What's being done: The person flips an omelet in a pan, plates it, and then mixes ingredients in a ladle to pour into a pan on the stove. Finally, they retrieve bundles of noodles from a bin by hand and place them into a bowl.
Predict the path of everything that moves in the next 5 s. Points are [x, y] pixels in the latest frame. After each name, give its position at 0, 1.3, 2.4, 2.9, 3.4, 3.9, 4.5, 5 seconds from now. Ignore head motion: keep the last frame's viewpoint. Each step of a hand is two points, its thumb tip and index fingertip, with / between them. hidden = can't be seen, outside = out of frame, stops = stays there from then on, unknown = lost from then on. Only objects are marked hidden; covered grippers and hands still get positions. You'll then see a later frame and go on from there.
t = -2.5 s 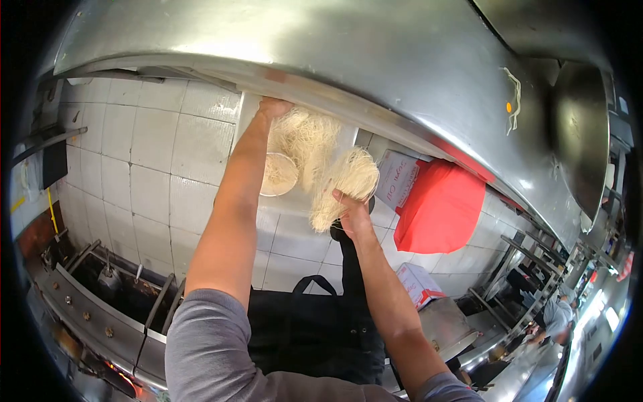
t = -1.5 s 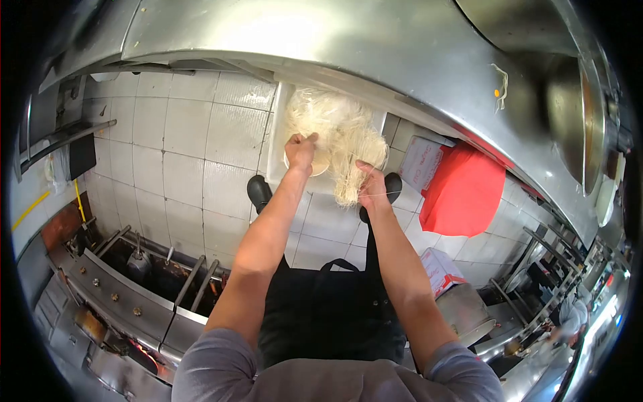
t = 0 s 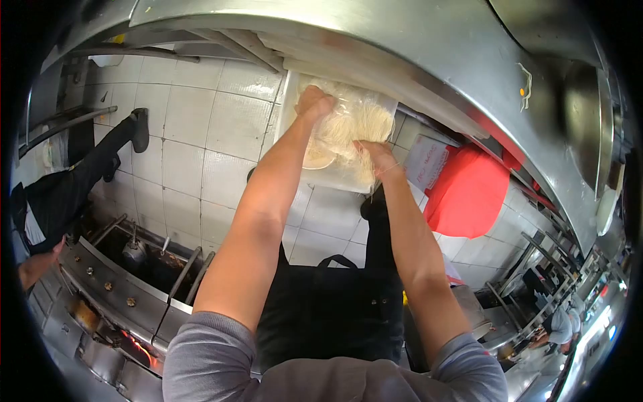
bundle of pale noodles: [371, 139] [363, 149] [367, 140] [349, 147] [344, 144] [340, 141] [339, 140] [388, 162]
bundle of pale noodles: [335, 126] [330, 154] [306, 140] hidden hidden hidden hidden hidden
left hand: [331, 97]/[325, 101] [316, 154]/[320, 149] [287, 150]/[298, 136] [312, 123]/[314, 120] [331, 119]/[331, 122] [333, 135]/[318, 113] [322, 131]/[313, 106] [300, 113]/[311, 100]
right hand: [355, 142]/[356, 142] [350, 147]/[346, 143] [349, 142]/[355, 132] [340, 151]/[339, 135] [336, 150]/[344, 120] [347, 156]/[340, 131] [335, 150]/[335, 122] [376, 176]/[377, 156]

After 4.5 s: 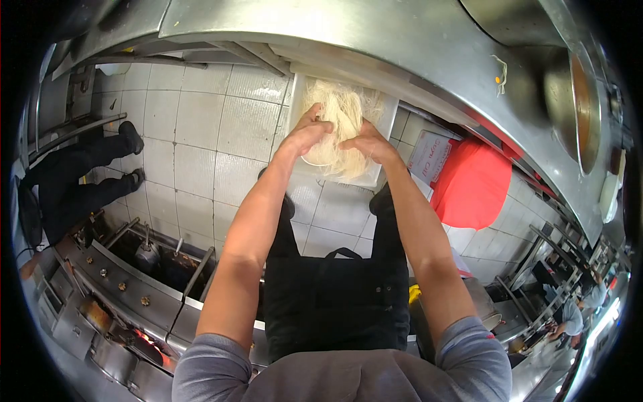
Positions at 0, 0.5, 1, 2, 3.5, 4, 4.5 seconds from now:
bundle of pale noodles: [345, 136] [391, 154] [355, 152] [348, 150] [359, 163] [369, 162] [368, 186]
left hand: [329, 128]/[319, 106] [308, 113]/[317, 100] [367, 138]/[355, 124] [367, 127]/[366, 140] [382, 157]/[382, 137] [382, 146]/[394, 140] [366, 169]/[373, 149]
right hand: [341, 145]/[341, 119] [380, 167]/[380, 149] [353, 160]/[357, 142] [360, 156]/[357, 150] [349, 174]/[364, 165] [392, 201]/[370, 175] [373, 181]/[377, 168]

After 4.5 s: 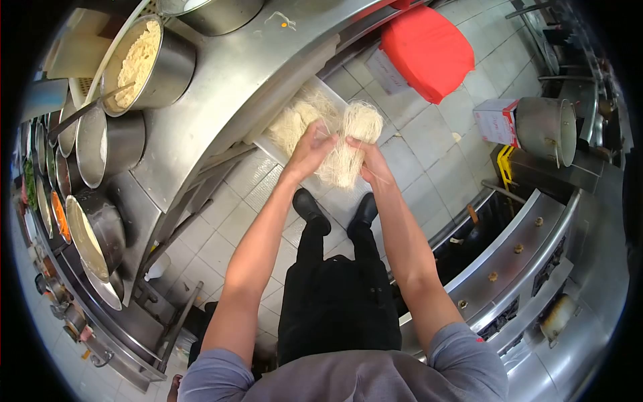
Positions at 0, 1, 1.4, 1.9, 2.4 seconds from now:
bundle of pale noodles: [353, 144] [371, 172] [349, 175] [329, 135] [468, 204]
left hand: [336, 138]/[329, 123] [284, 137]/[272, 116] [271, 141]/[257, 121] [270, 167]/[264, 139] [286, 345]/[276, 339]
right hand: [349, 138]/[346, 128] [360, 168]/[364, 162] [340, 172]/[344, 162] [320, 132]/[319, 131] [461, 200]/[462, 193]

